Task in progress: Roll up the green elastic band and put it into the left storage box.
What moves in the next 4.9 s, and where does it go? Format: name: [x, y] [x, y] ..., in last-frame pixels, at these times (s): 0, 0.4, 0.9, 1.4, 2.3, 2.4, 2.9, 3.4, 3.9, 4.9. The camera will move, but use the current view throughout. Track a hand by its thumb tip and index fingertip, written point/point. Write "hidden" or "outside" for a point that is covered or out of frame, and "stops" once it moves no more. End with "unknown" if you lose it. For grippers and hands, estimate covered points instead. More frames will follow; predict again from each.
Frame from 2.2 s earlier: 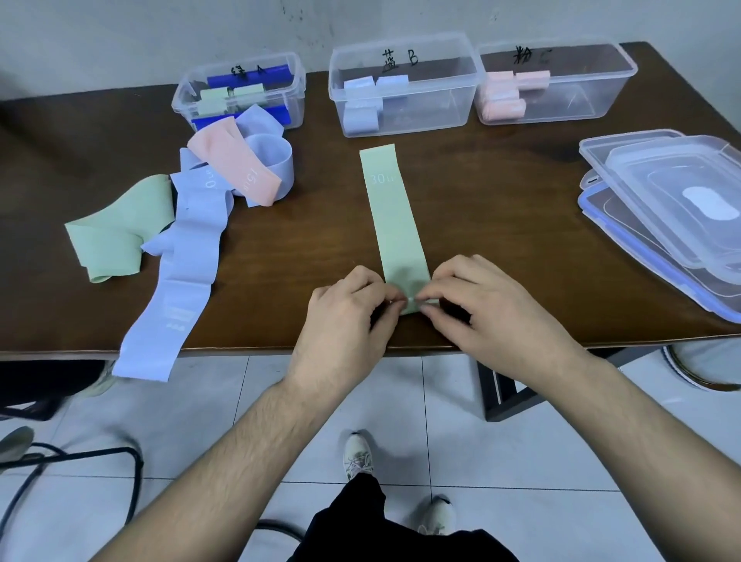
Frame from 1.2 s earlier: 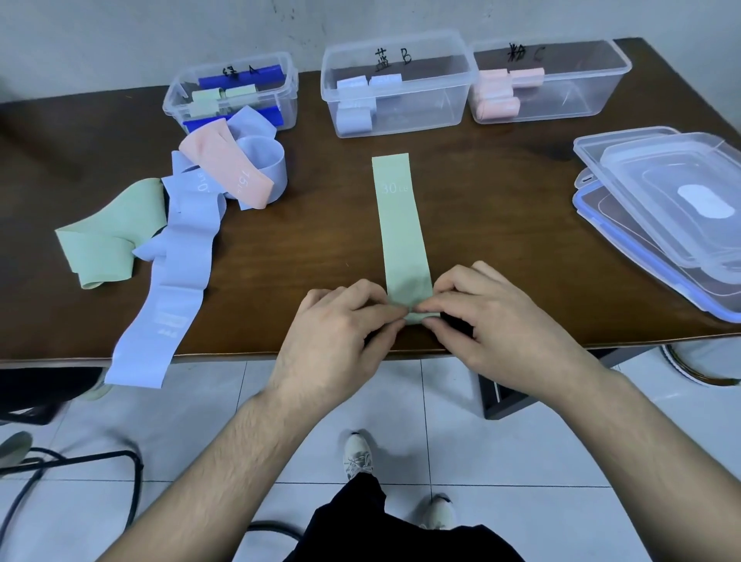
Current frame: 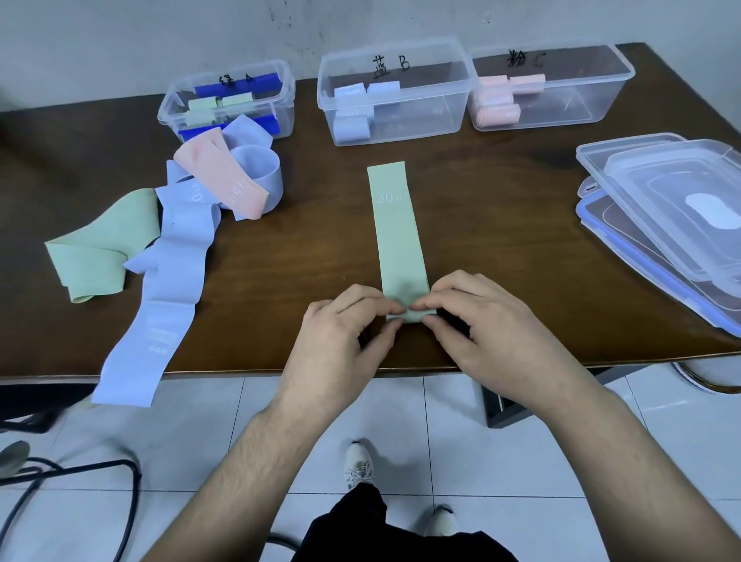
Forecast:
green elastic band: [398, 241] [397, 239] [396, 235] [406, 250] [406, 250] [406, 250] [406, 245] [405, 240] [405, 236] [406, 227]
left hand: [398, 321]/[401, 310] [395, 312]/[401, 300] [388, 314]/[395, 293] [394, 330]/[401, 312] [391, 325]/[402, 309] [393, 320]/[404, 305] [399, 321]/[406, 299] [394, 302]/[403, 286] [395, 291]/[406, 278] [399, 282]/[406, 261]
right hand: [427, 320]/[412, 305] [426, 320]/[411, 306] [425, 318]/[408, 288] [428, 329]/[414, 314] [428, 321]/[413, 306] [428, 323]/[412, 297] [430, 311]/[413, 295] [430, 308]/[413, 291] [429, 305]/[414, 281] [428, 276]/[413, 261]

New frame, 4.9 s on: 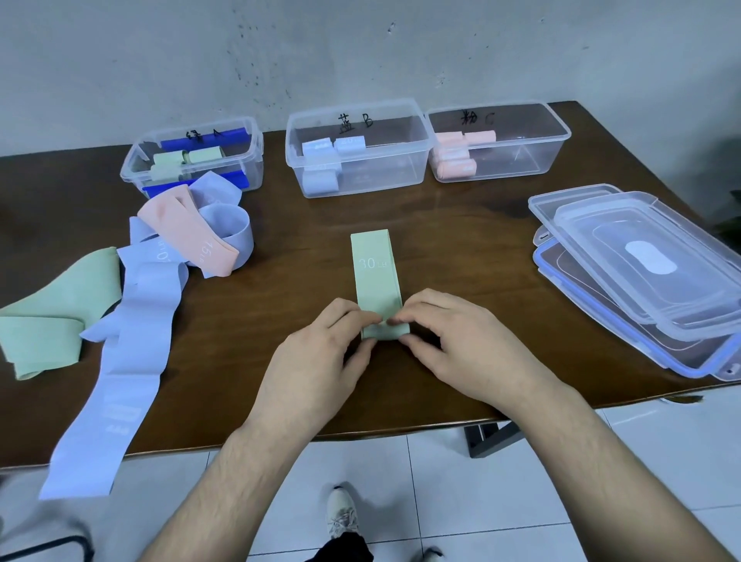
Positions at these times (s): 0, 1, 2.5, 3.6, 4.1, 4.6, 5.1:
green elastic band: [377, 285] [392, 321] [390, 309] [388, 298] [388, 294] [388, 303] [389, 333]
left hand: [374, 340]/[380, 318] [385, 384]/[391, 365] [380, 367]/[389, 344] [381, 328]/[387, 300] [379, 329]/[387, 299] [384, 332]/[388, 304] [385, 364]/[391, 341]
right hand: [402, 333]/[387, 317] [413, 375]/[401, 354] [409, 350]/[392, 329] [407, 337]/[393, 309] [404, 328]/[391, 291] [405, 333]/[391, 309] [406, 358]/[390, 332]

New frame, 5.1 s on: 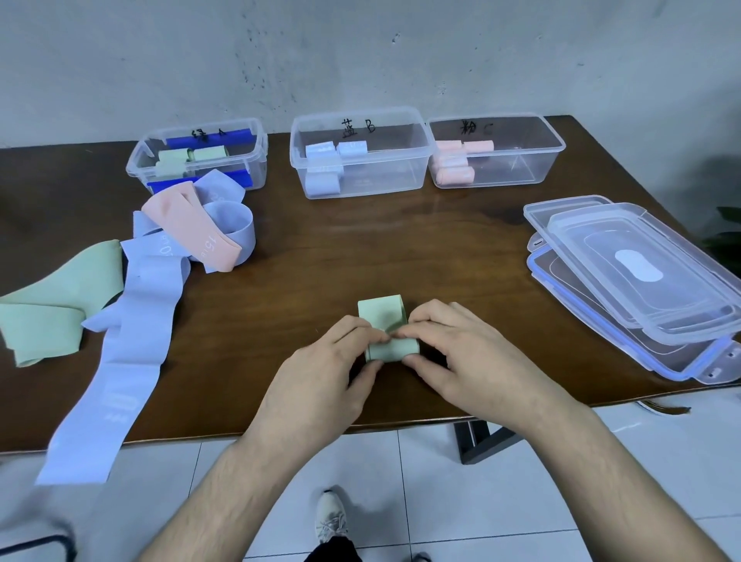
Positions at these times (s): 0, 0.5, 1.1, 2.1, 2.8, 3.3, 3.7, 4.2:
green elastic band: [387, 330] [386, 327] [387, 324] [384, 312] [386, 302] [386, 287] [396, 262] [402, 287]
left hand: [382, 361]/[388, 338] [377, 352]/[384, 327] [374, 339]/[383, 308] [374, 321]/[381, 297] [374, 317]/[379, 282] [370, 296]/[377, 264] [384, 272]/[379, 272] [410, 285]/[402, 282]
right hand: [403, 355]/[387, 330] [401, 345]/[388, 323] [397, 339]/[384, 312] [394, 319]/[381, 292] [393, 310]/[380, 282] [392, 300]/[386, 274] [391, 284]/[410, 256] [391, 323]/[416, 283]

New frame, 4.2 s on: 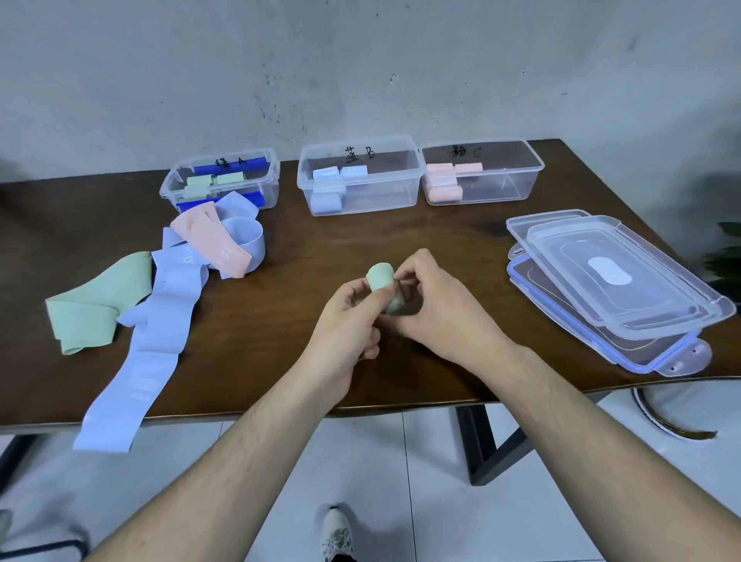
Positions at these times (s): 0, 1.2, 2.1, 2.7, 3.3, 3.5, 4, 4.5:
green elastic band: [384, 285] [317, 206] [201, 157] [226, 181] [228, 188] stops
left hand: [390, 283]/[386, 283] [314, 211]/[313, 221] [193, 163]/[191, 147] [189, 170]/[201, 166] [187, 177]/[220, 175] [187, 178]/[219, 176] [191, 177]/[223, 172] [200, 169]/[222, 169]
right hand: [374, 316]/[396, 281] [297, 228]/[305, 186] [214, 169]/[210, 154] [232, 186]/[230, 176] [234, 191]/[233, 183] [232, 190]/[232, 182] [230, 192]/[231, 179] [224, 163]/[228, 166]

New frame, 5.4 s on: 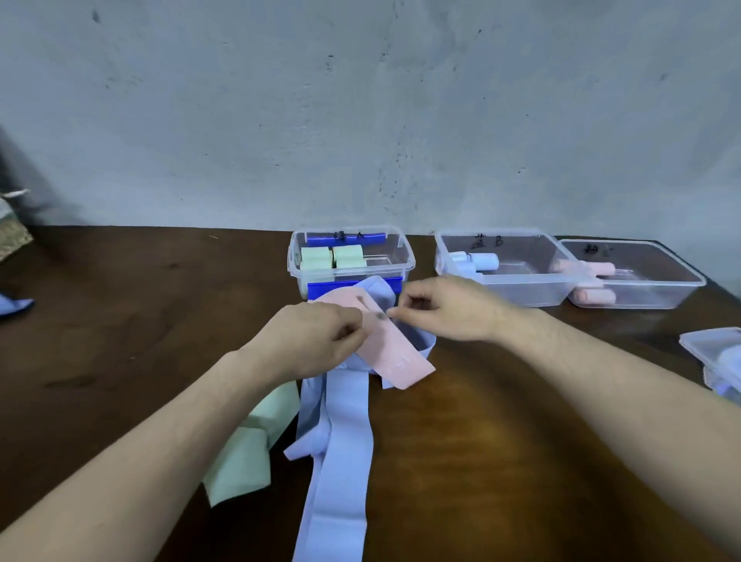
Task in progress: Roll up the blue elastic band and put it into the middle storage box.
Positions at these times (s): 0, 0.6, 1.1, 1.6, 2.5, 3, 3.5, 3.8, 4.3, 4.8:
blue elastic band: [418, 338] [450, 353] [521, 390] [582, 372] [611, 452] [590, 413] [601, 431] [624, 438] [652, 454] [658, 449]
pink elastic band: [383, 342] [383, 342] [399, 341] [405, 347] stops
left hand: [364, 324]/[342, 338] [431, 429]/[401, 423] [448, 430]/[434, 403] [560, 407]/[562, 434] [560, 377]/[529, 343] [571, 343]/[562, 319] [567, 373]/[573, 356] [628, 469]/[643, 464] outside/[663, 545] outside/[671, 540]
right hand: [389, 312]/[411, 319] [472, 359]/[480, 349] [545, 349]/[530, 366] [601, 348]/[584, 360] [653, 457]/[638, 478] [612, 430]/[637, 441] [633, 432]/[652, 437] [655, 473]/[645, 458] outside/[668, 535] outside/[677, 539]

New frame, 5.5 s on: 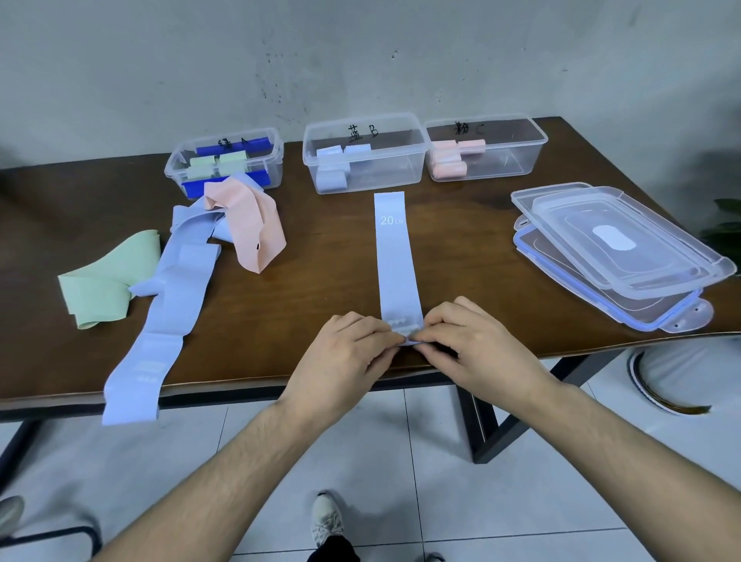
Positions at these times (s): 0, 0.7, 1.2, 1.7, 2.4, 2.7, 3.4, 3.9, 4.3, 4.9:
blue elastic band: [396, 268] [395, 268] [394, 267] [394, 262] [393, 259] [393, 255] [392, 252] [393, 253] stops
left hand: [395, 343]/[400, 335] [392, 338]/[399, 332] [393, 342]/[397, 335] [389, 329]/[400, 324] [392, 323]/[400, 324] [394, 321]/[401, 323] [390, 308]/[398, 308] [392, 319]/[398, 311] [396, 322]/[400, 322] [395, 318]/[397, 313]
right hand: [417, 343]/[411, 338] [420, 338]/[412, 337] [421, 344]/[413, 337] [423, 336]/[411, 330] [414, 329]/[409, 326] [416, 325]/[407, 316] stops

